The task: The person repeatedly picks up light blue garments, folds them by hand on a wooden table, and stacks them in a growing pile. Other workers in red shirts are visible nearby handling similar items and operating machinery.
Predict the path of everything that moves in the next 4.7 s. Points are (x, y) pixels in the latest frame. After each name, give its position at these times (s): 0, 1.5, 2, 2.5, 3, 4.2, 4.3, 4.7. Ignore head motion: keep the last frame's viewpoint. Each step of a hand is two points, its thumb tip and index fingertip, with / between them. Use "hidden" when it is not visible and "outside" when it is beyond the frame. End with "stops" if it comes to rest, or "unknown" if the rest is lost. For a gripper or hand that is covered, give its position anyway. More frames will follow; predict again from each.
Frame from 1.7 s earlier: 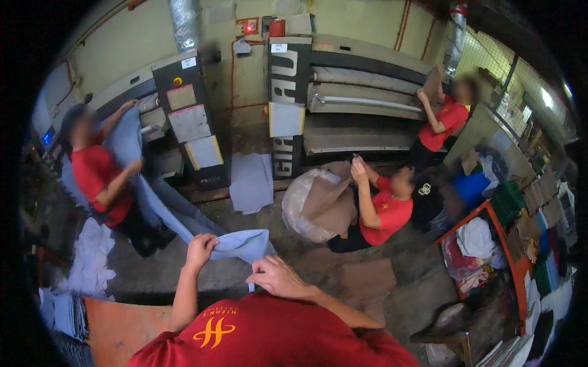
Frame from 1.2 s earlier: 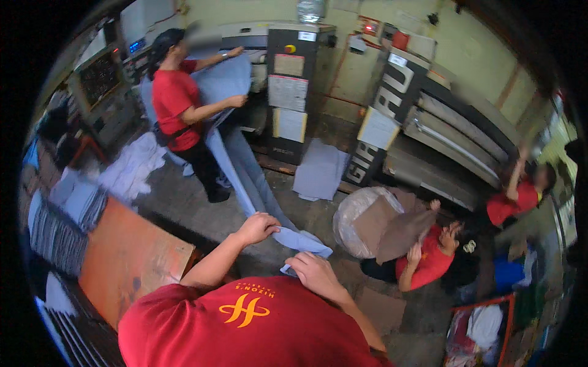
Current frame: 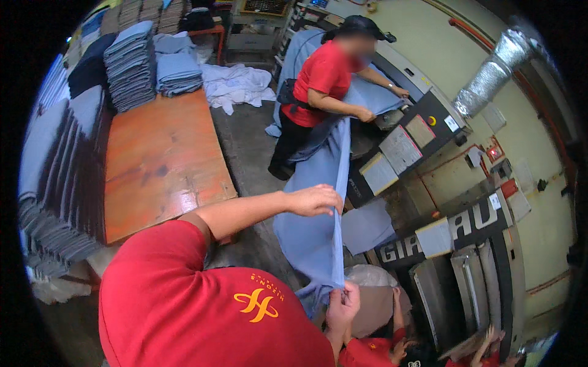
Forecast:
light blue cloth: (317, 216) (319, 203) (331, 289) (319, 278) (346, 311) (242, 254) (247, 268) (234, 305)
left hand: (330, 217)/(338, 214) (322, 285)/(330, 280) (304, 242)/(305, 240) (359, 314)/(357, 310) (294, 289)/(294, 285) (173, 279)/(174, 275) (168, 274)/(171, 272) (228, 286)/(227, 282)
right hand: (332, 287)/(335, 283) (323, 297)/(326, 295) outside (356, 319)/(359, 318) (414, 276)/(425, 271) (357, 132)/(364, 142) (315, 173)/(337, 172) (226, 286)/(231, 280)

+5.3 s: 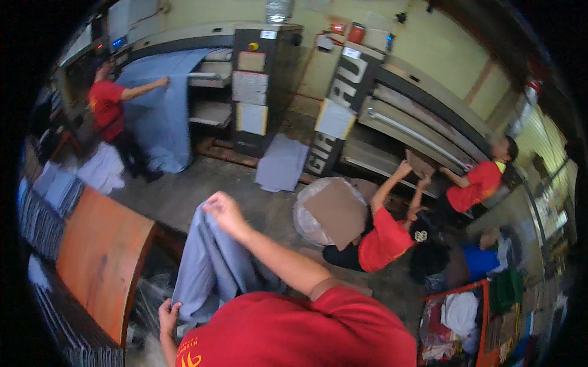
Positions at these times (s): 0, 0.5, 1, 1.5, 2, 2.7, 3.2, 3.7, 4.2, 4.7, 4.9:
light blue cloth: (211, 266) (212, 286) (208, 282) (219, 269) (172, 243) (103, 294) (153, 307) (104, 280) (87, 275) (144, 289) (155, 279)
left hand: (179, 304)/(178, 305) (149, 291)/(147, 291) (181, 252)/(181, 247) (194, 236)/(183, 220) (75, 168)/(70, 143) unknown
right hand: (204, 206)/(207, 203) (237, 219)/(237, 220) (185, 246)/(186, 242) (192, 237)/(192, 233) (221, 256)/(221, 242) (212, 284)/(209, 279) (139, 181)/(136, 188) unknown

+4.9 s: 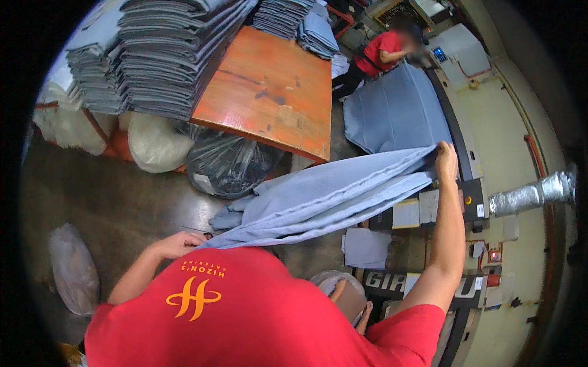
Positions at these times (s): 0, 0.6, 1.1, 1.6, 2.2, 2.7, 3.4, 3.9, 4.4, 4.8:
light blue cloth: (322, 200) (292, 181) (322, 146) (304, 227) (330, 203) (364, 190) (361, 142) (362, 143) (372, 136) (338, 89)
left hand: (200, 255)/(203, 253) (159, 101)/(177, 63) outside (67, 129)/(51, 114) (383, 130)/(389, 123) (383, 101)/(391, 94) outside unknown
right hand: (443, 150)/(441, 144) (420, 180)/(417, 175) (454, 182)/(455, 174) (450, 202)/(448, 192) (411, 131)/(404, 119) (371, 257)/(381, 241) (485, 132)/(489, 135) (514, 113)/(517, 110) (510, 112)/(514, 111) (429, 59)/(437, 56)

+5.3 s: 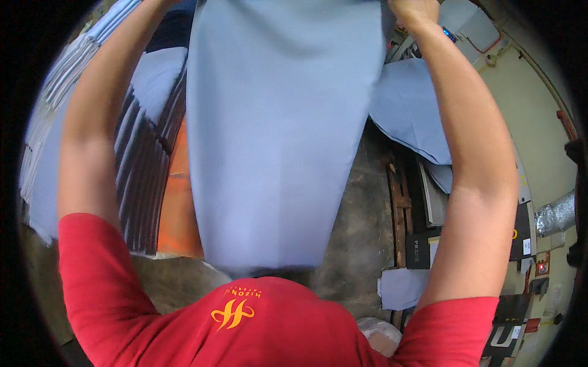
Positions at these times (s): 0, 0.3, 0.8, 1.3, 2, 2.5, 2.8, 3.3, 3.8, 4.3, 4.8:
light blue cloth: (280, 133) (267, 144) (264, 182) (261, 202) (282, 301) (274, 247) (242, 121) (239, 181) (246, 204) (249, 199) (237, 190)
left hand: outside (221, 26)/(213, 20) (222, 235)/(213, 215) (218, 230)/(217, 230) (179, 279)/(176, 245) (117, 43)/(130, 41) unknown
right hand: outside (323, 51)/(333, 33) (296, 239)/(302, 222) (318, 240)/(315, 237) (406, 277)/(406, 253) (499, 141)/(463, 119) unknown

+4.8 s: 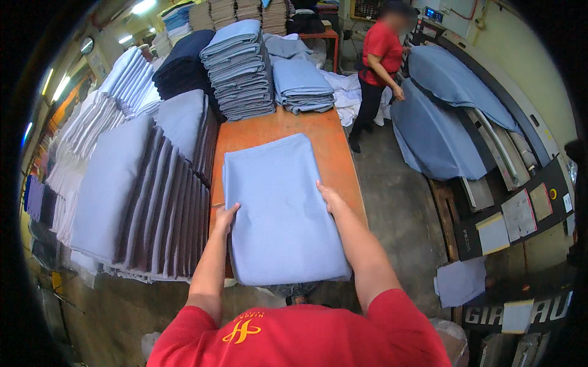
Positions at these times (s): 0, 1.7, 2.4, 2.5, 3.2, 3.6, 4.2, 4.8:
light blue cloth: (280, 211) (295, 250) (288, 231) (287, 228) (291, 226) (288, 229) (296, 232) (292, 204)
left hand: (240, 203)/(237, 204) (218, 247)/(221, 239) (251, 237)/(244, 230) (250, 235)/(241, 227) (245, 235)/(236, 233) (242, 244)/(239, 242) (252, 238)/(241, 241) (230, 211)/(241, 207)
right hand: (314, 185)/(315, 192) (365, 245)/(366, 228) (336, 246)/(342, 239) (336, 246)/(343, 240) (341, 244)/(351, 245) (344, 235)/(352, 238) (350, 229)/(359, 229) (338, 172)/(338, 147)

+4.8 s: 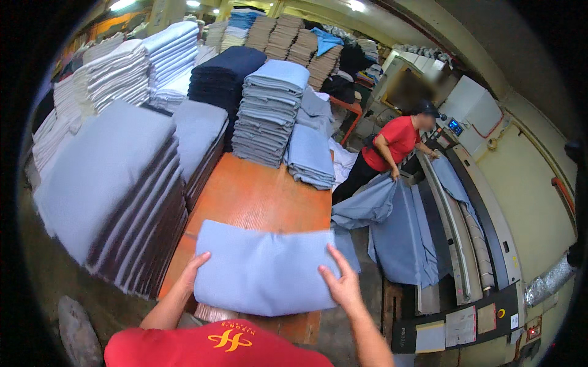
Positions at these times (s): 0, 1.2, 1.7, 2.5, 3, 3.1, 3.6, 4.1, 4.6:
light blue cloth: (265, 271) (281, 67) stops
left hand: (206, 253)/(216, 251) (283, 73)/(281, 76) (288, 307)/(295, 297) (296, 303)/(291, 287) (300, 306)/(292, 290) (302, 304)/(291, 289) (315, 280)/(303, 263) (305, 279)/(293, 261) (344, 276)/(334, 266)
right hand: (322, 268)/(330, 246) (323, 253)/(329, 246) (281, 322)/(289, 308) outside outside outside (366, 360)/(367, 356) (384, 319)/(385, 318) (407, 288)/(400, 292)

